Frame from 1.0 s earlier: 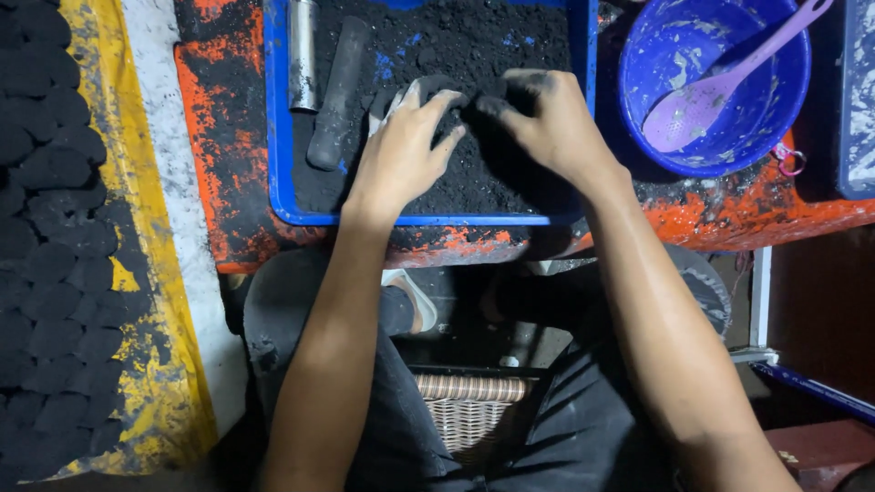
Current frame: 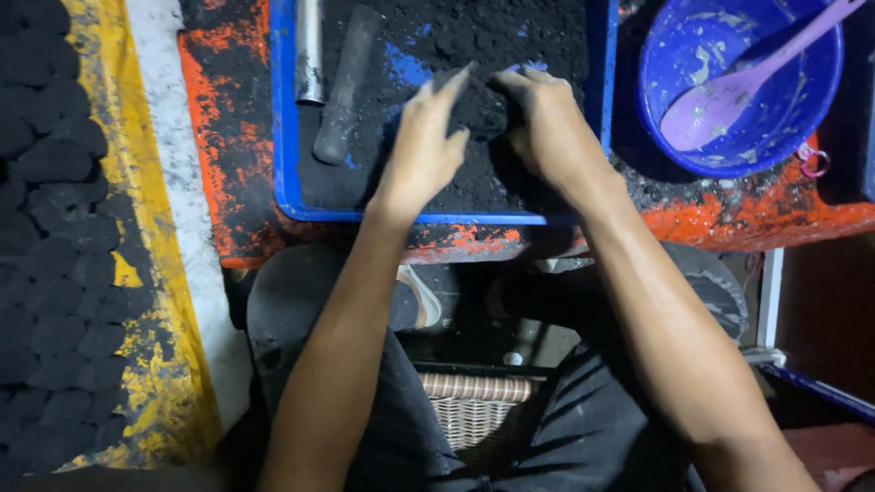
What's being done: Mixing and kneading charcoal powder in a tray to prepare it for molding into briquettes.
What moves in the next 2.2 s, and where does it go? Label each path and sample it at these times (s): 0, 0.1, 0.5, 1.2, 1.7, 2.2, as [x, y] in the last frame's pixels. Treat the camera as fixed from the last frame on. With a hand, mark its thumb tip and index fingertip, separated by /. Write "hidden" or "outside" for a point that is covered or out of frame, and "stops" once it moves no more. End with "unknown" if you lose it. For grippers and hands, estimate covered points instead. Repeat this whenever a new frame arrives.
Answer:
left hand: [464, 132]/[469, 63] [446, 125]/[456, 69] [450, 103]/[449, 100] [452, 78]/[434, 118] [453, 91]/[431, 53] [469, 108]/[453, 85]
right hand: [531, 141]/[484, 88] [529, 115]/[495, 84] [521, 90]/[541, 110] [509, 76]/[505, 83] [514, 65]/[542, 99] [494, 77]/[487, 76]

